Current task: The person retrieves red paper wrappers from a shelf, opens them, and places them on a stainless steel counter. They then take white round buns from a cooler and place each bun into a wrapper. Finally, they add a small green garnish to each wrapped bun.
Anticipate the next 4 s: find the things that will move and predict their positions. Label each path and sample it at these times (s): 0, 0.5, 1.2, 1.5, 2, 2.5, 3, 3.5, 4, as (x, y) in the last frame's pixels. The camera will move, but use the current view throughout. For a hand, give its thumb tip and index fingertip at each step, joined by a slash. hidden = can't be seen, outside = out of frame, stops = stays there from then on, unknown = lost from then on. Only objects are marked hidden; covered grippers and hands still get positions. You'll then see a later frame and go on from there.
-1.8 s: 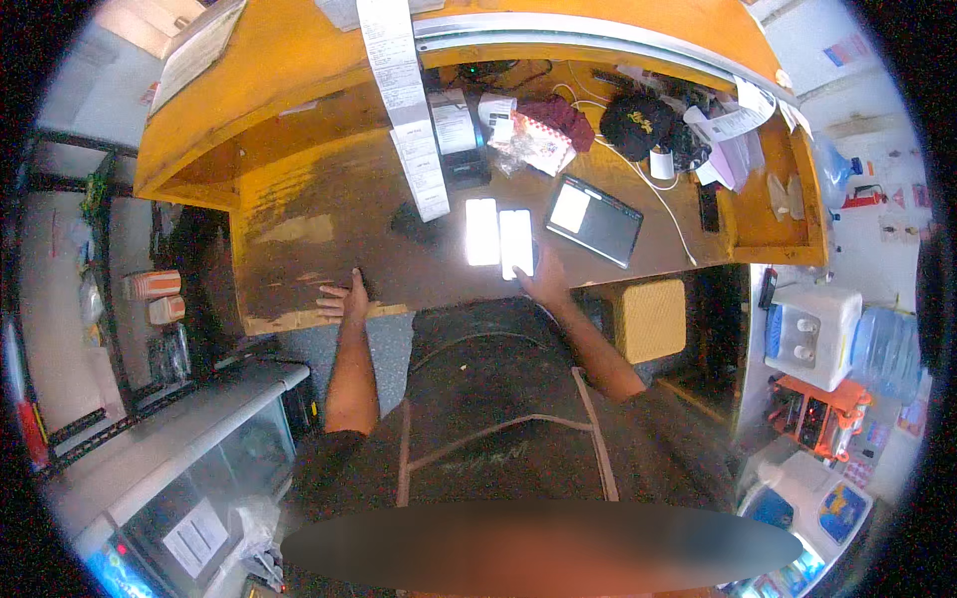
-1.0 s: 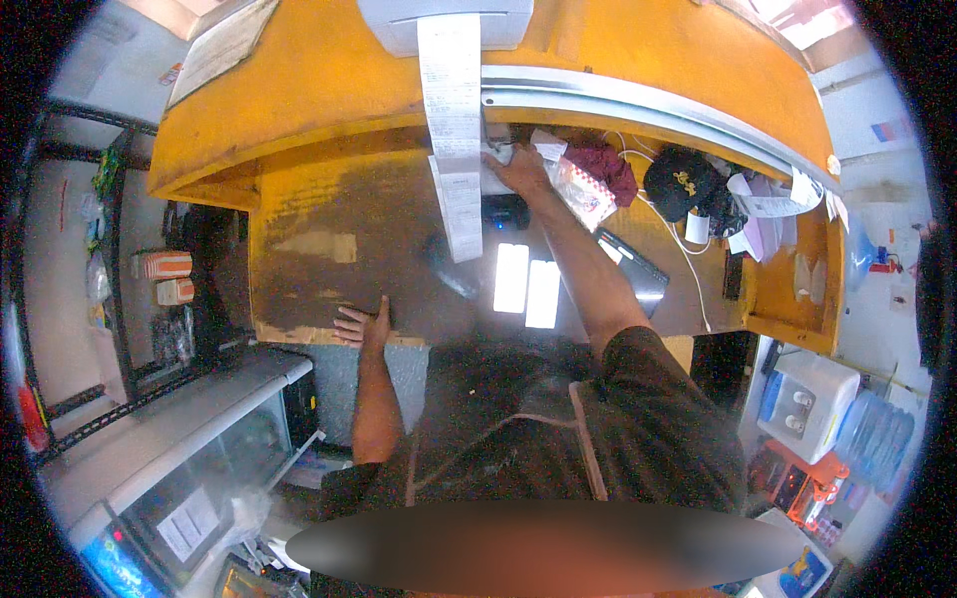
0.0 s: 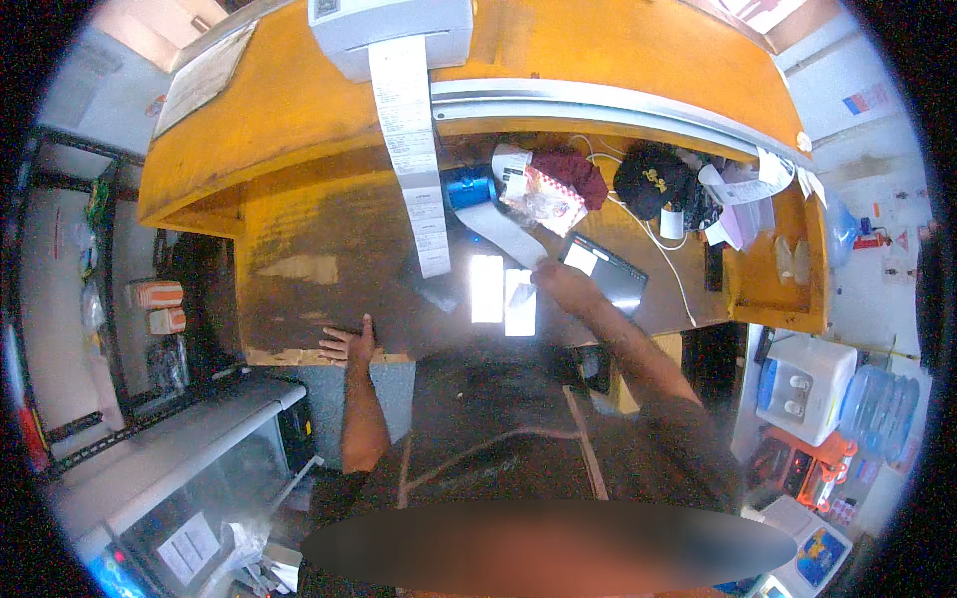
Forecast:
white printed order receipt: (504, 235) (556, 248) (377, 328) (340, 452) (388, 583) outside outside outside outside
left hand: (369, 316)/(323, 330) (368, 313)/(324, 326) (383, 368)/(370, 362) (334, 463)/(315, 464) (406, 588)/(391, 587) outside outside outside outside
right hand: (544, 286)/(538, 282) (578, 277)/(575, 272) (379, 323)/(371, 281) (358, 454)/(333, 435) (405, 576)/(390, 573) outside outside outside outside

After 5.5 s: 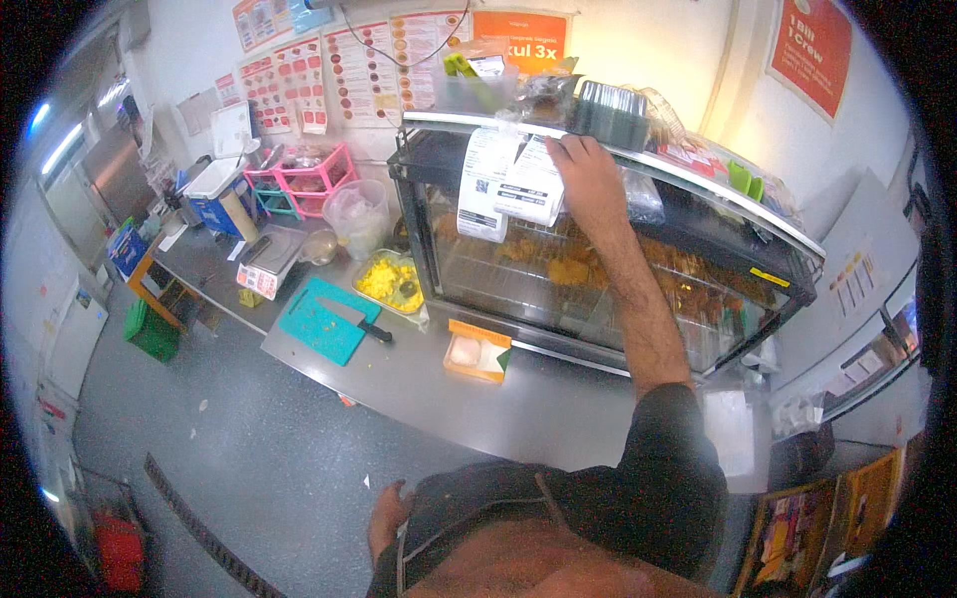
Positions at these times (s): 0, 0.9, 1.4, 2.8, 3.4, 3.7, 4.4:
white printed order receipt: (532, 181) (548, 176) (552, 177) hidden hidden hidden hidden
small bunch of flat red cartons: hidden hidden hidden (433, 393) (449, 388) (453, 385) (441, 385)
flat dark blue patterned carton: hidden hidden hidden (491, 400) (491, 400) (491, 400) (467, 414)
left hand: (413, 494)/(402, 483) (420, 503)/(407, 493) (425, 519)/(409, 512) (461, 564)/(441, 568) (454, 542)/(430, 546) stops
right hand: (566, 168)/(554, 141) (595, 175)/(584, 134) (558, 278)/(569, 257) (457, 441)/(450, 411) (465, 418)/(452, 387) (471, 404)/(464, 387) (461, 398)/(443, 387)

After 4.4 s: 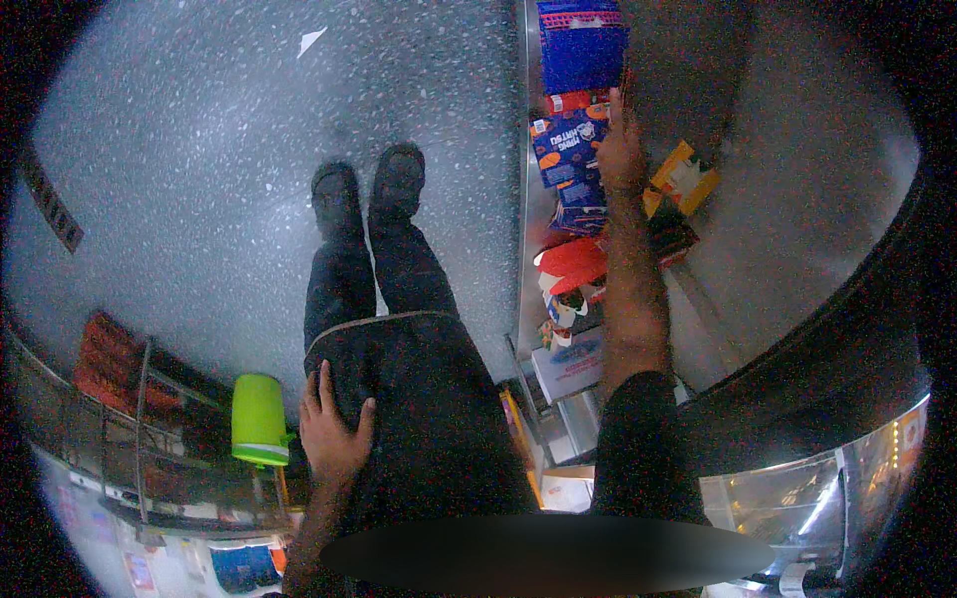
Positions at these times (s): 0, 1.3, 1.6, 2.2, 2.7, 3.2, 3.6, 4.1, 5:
small bunch of flat red cartons: (627, 93) (387, 199) (391, 203) (335, 215) (326, 226) (362, 255) (367, 275) (357, 287) (610, 383)
thick stack of flat red cartons: (576, 103) (576, 103) (591, 133) (589, 142) (596, 152) (605, 156) (627, 175) (655, 207) outside
flat dark blue patterned carton: (573, 148) (599, 173) (599, 173) (599, 173) (599, 173) (622, 192) (660, 205) (660, 205) hidden
left hand: (369, 403)/(322, 364) (324, 200)/(348, 187) (329, 205)/(369, 194) (317, 244)/(336, 234) (293, 251)/(320, 246) (322, 261)/(346, 244) (315, 278)/(346, 261) (302, 294)/(324, 276) (625, 392)/(629, 354)
right hand: (603, 132)/(621, 93) (541, 135)/(577, 99) (559, 142)/(593, 115) (558, 146)/(595, 115) (562, 143)/(596, 119) (565, 136)/(591, 110) (587, 154)/(592, 143) (607, 179)/(613, 162) (543, 498)/(540, 472)

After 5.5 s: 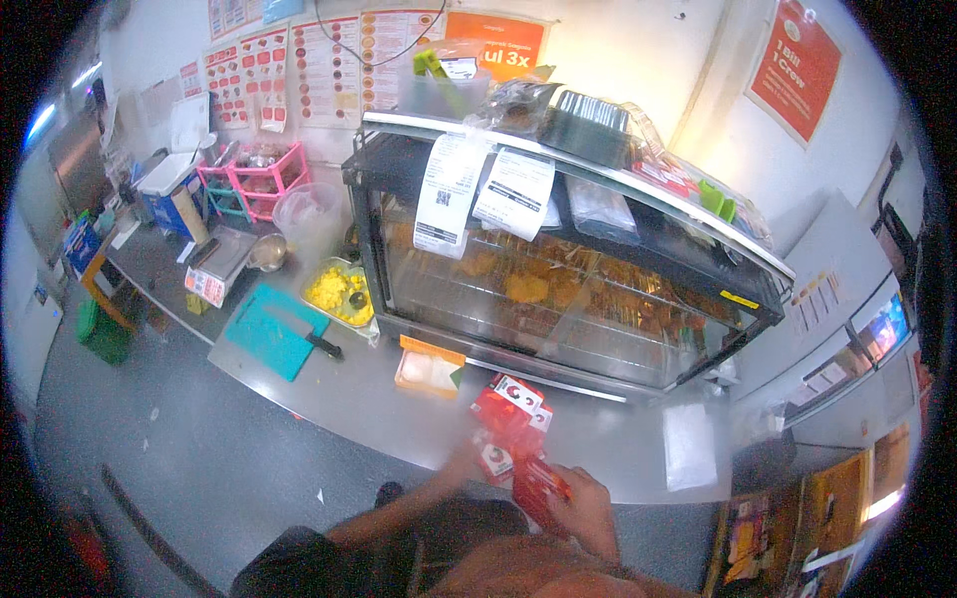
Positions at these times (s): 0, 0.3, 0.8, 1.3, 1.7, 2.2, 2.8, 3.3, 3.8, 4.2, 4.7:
thick stack of flat red cartons: (540, 495) (412, 451) (352, 448) (390, 464) (383, 454) (364, 444) (385, 446) (395, 443) (400, 442) (406, 446) (398, 458)
left hand: (505, 440)/(509, 428) (420, 439)/(424, 418) (365, 466)/(357, 421) (393, 450)/(381, 420) (376, 444)/(371, 421) (344, 436)/(335, 408) (380, 457)/(366, 403) (387, 455)/(373, 398) (383, 469)/(376, 409) (379, 454)/(380, 415) (340, 426)/(373, 418)
right hand: (549, 498)/(546, 469) (421, 493)/(425, 443) (373, 493)/(360, 452) (400, 463)/(402, 459) (390, 469)/(398, 470) (385, 443)/(390, 404) (405, 433)/(414, 425) (419, 427)/(428, 415) (450, 427)/(443, 419) (448, 424)/(462, 418) (479, 425)/(480, 423)

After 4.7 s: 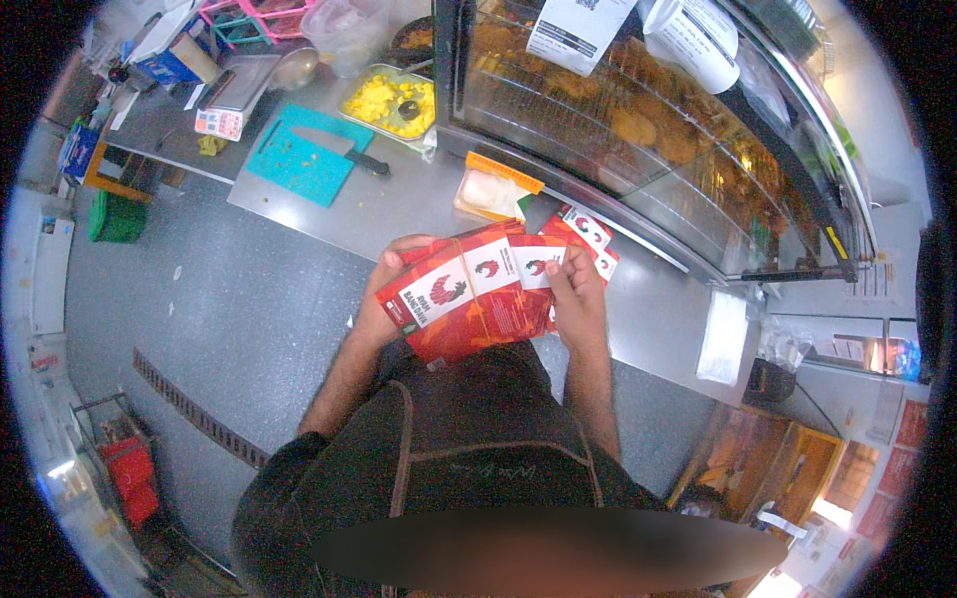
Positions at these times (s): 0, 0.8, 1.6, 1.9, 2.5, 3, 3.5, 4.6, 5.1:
thick stack of flat red cartons: (456, 293) (451, 298) (460, 310) (376, 301) (364, 260) hidden hidden hidden hidden
small red chicken-logo carton: (535, 278) (527, 284) (619, 283) (623, 269) (510, 266) (454, 293) (541, 284) (599, 242) (629, 286)
left hand: (391, 256)/(427, 243) (388, 251)/(421, 241) (424, 280)/(437, 262) (354, 301)/(352, 288) (346, 260)/(340, 258) (401, 289)/(422, 315) (501, 286)/(527, 285) (555, 257)/(547, 249) (596, 293)/(600, 257)
right hand: (553, 261)/(552, 259) (533, 276)/(543, 279) (667, 287)/(669, 276) (628, 299)/(636, 279) (506, 283)/(516, 257) (472, 324)/(469, 308) (506, 342)/(527, 283) (574, 316)/(571, 294) (622, 282)/(626, 270)

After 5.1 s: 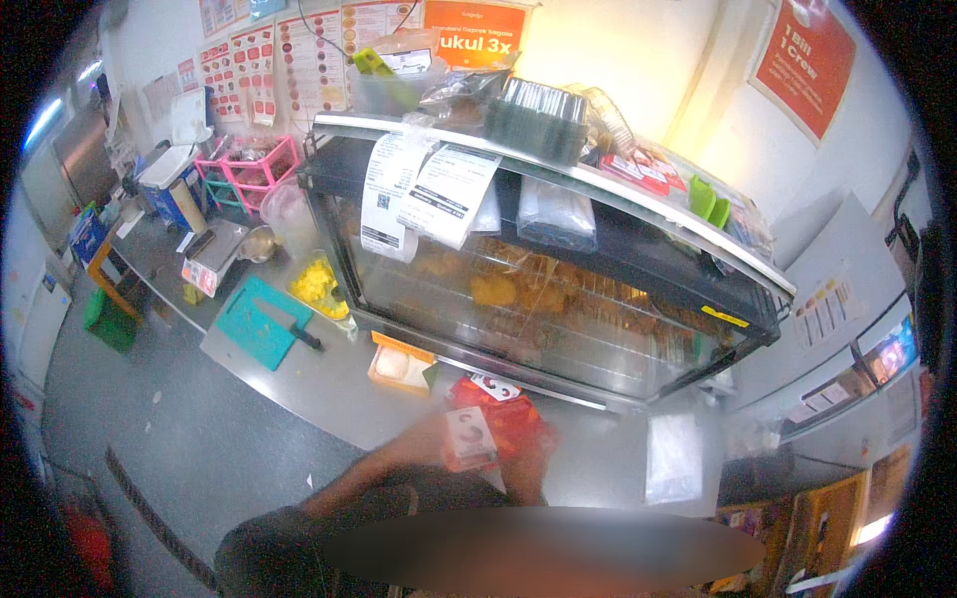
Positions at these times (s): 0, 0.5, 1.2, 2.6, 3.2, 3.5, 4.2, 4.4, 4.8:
small red chicken-logo carton: (493, 437) (488, 453) (585, 447) stops
large red chicken-logo carton: hidden hidden hidden (493, 414) (463, 397) (456, 418) (480, 440) (475, 445) (528, 444)
left hand: (470, 446)/(476, 414) (460, 440)/(462, 414) (420, 437)/(415, 421) (476, 421)/(463, 395) (470, 423)/(483, 428) (449, 427)/(456, 406) (429, 422)/(438, 398) (432, 421)/(441, 400) (471, 442)/(472, 405)
right hand: (503, 434)/(511, 422) (529, 454)/(532, 441) (600, 444)/(616, 438) (463, 428)/(543, 399) (465, 436)/(503, 394) (467, 440)/(495, 409) (521, 446)/(525, 430) (522, 456)/(524, 438) (557, 444)/(564, 439)

